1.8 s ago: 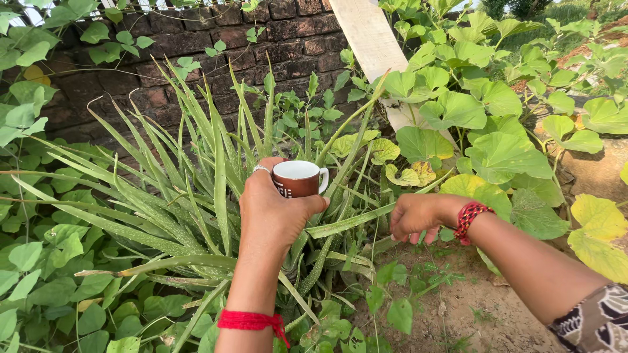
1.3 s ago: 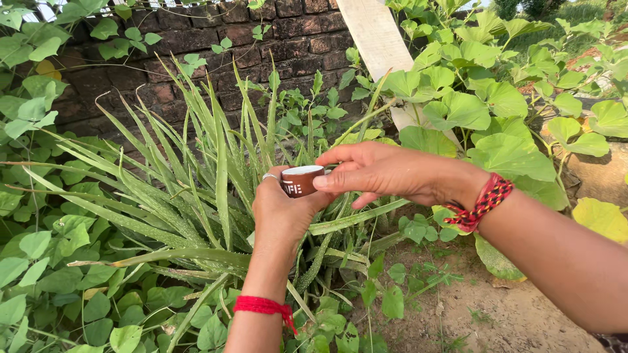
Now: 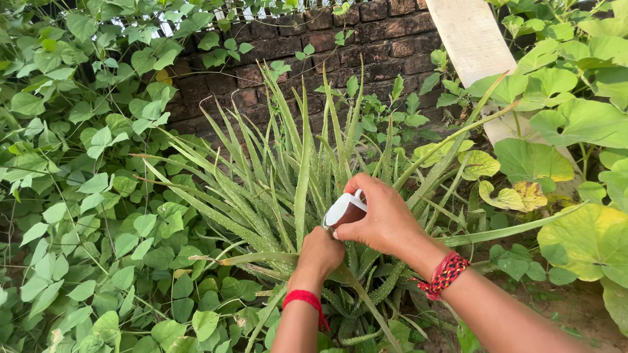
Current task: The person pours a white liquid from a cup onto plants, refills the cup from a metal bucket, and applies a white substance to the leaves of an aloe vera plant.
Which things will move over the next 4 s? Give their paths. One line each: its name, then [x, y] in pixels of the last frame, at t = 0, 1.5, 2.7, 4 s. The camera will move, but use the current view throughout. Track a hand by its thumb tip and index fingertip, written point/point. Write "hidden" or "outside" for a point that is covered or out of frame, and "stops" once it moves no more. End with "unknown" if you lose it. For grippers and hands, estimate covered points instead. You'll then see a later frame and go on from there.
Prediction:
small brown and white mug: [344, 213] [397, 173] [399, 184] [376, 198]
left hand: [337, 239]/[333, 237] [341, 217]/[353, 218] [334, 222]/[331, 218] [364, 234]/[340, 221]
right hand: [341, 233]/[352, 199] [386, 184]/[391, 152] [390, 201]/[394, 166] [371, 211]/[369, 181]

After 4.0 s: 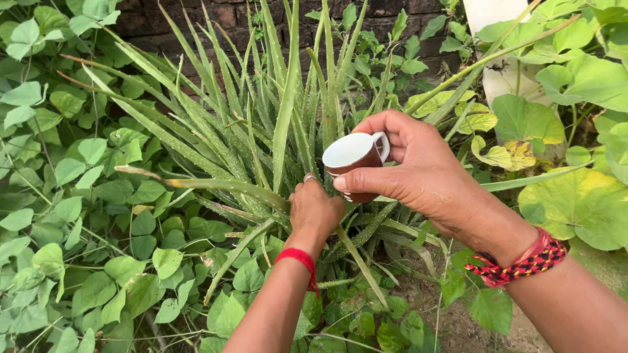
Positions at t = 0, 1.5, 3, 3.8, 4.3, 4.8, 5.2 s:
small brown and white mug: [354, 165] [483, 75] [284, 155] [291, 145] [295, 141] [304, 187] [302, 188]
left hand: [337, 201]/[313, 183] [394, 204]/[403, 208] [295, 203]/[295, 208] [293, 214]/[280, 203] [296, 216]/[281, 215] [290, 227]/[282, 215] [301, 266]/[301, 254]
right hand: [345, 181]/[351, 142] [484, 77]/[470, 48] [268, 179]/[286, 143] [275, 158]/[292, 131] [278, 166]/[296, 126] [285, 193]/[307, 169] [280, 202]/[309, 171]

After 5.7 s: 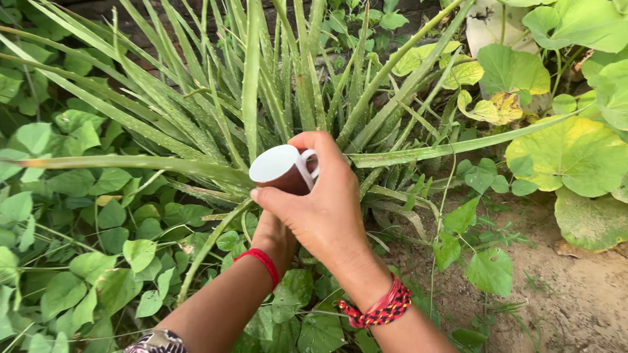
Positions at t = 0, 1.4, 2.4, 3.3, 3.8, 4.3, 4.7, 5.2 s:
small brown and white mug: [282, 172] [285, 178] [297, 177] [313, 186] [321, 190] [326, 180] [319, 180] [315, 184]
left hand: [290, 233]/[314, 200] [277, 248]/[299, 214] [304, 226]/[323, 200] [276, 249]/[295, 218] [278, 206]/[301, 199] [267, 232]/[286, 208] [271, 243]/[290, 217] [255, 251]/[280, 213]
right hand: [259, 195]/[291, 149] [262, 198]/[291, 153] [273, 194]/[310, 152] [287, 202]/[320, 161] [296, 202]/[326, 165] [302, 189]/[326, 154] [293, 190]/[324, 152] [287, 196]/[319, 158]

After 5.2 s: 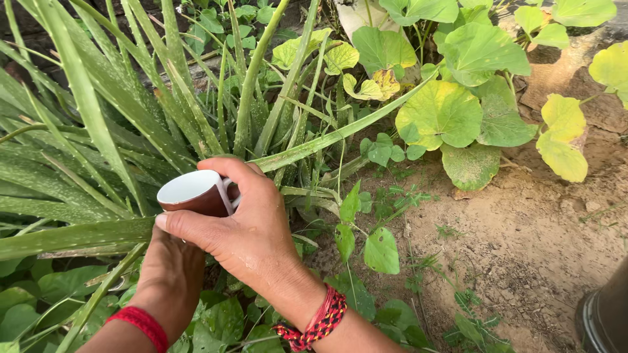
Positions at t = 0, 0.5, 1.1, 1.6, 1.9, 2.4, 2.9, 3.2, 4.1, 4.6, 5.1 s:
small brown and white mug: [197, 197] [194, 197] [208, 212] [220, 205] [212, 207] [208, 209] [206, 187] [196, 184] [194, 182] [197, 186] [190, 178]
left hand: [175, 297]/[193, 246] [188, 291]/[195, 241] [205, 298]/[210, 239] [210, 295]/[204, 246] [217, 288]/[214, 243] [223, 287]/[226, 244] [189, 222]/[213, 224] [197, 216]/[214, 216] [205, 219]/[215, 224] [194, 212]/[219, 216] [186, 198]/[213, 202]
right hand: [163, 221]/[195, 169] [166, 223]/[199, 168] [182, 236]/[208, 183] [193, 228]/[215, 178] [183, 232]/[208, 179] [179, 233]/[203, 177] [178, 210]/[201, 160] [167, 207]/[192, 152] [164, 204]/[192, 147] [169, 209]/[193, 154] [160, 206]/[181, 145]

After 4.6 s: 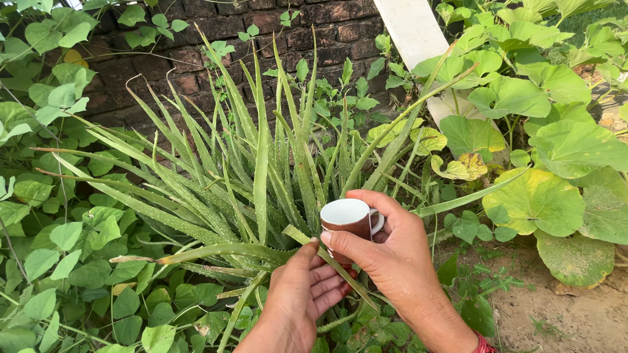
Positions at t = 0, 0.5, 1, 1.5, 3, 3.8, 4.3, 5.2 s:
small brown and white mug: [347, 224] [350, 216] [313, 202] [310, 204] [331, 148] [293, 148] [346, 146] [339, 95]
left hand: [316, 249]/[330, 256] [307, 236]/[325, 245] [316, 222]/[325, 227] [320, 226]/[326, 236] [287, 211]/[270, 206] [282, 188]/[272, 187] [308, 177]/[309, 174] [338, 139]/[339, 135]
right hand: [331, 237]/[343, 200] [332, 233]/[341, 192] [303, 226]/[301, 191] [307, 235]/[300, 188] [316, 161]/[324, 130] [281, 166]/[290, 122] [329, 162]/[349, 122] [330, 110]/[333, 79]

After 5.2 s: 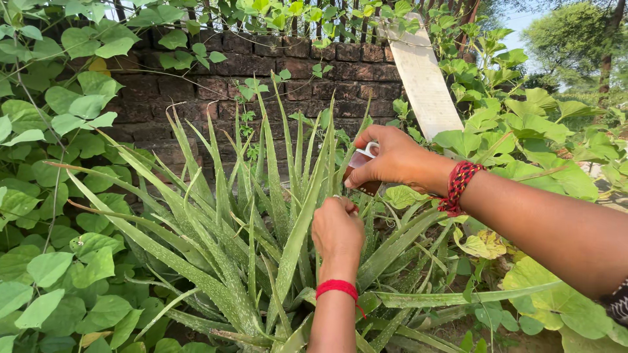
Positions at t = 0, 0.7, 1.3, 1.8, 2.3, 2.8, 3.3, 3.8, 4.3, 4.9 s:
small brown and white mug: [361, 170] [421, 171] [432, 127] [390, 152] [353, 165] [484, 159] outside outside outside outside
left hand: [350, 213]/[352, 209] [431, 221]/[421, 202] [408, 208]/[402, 193] [372, 196]/[373, 195] [366, 212]/[367, 209] [440, 183]/[439, 167] outside outside outside outside
right hand: [351, 185]/[357, 152] [416, 190]/[413, 148] [430, 160]/[421, 109] [392, 177]/[381, 133] [355, 187]/[349, 142] [466, 150]/[466, 154] outside outside outside outside

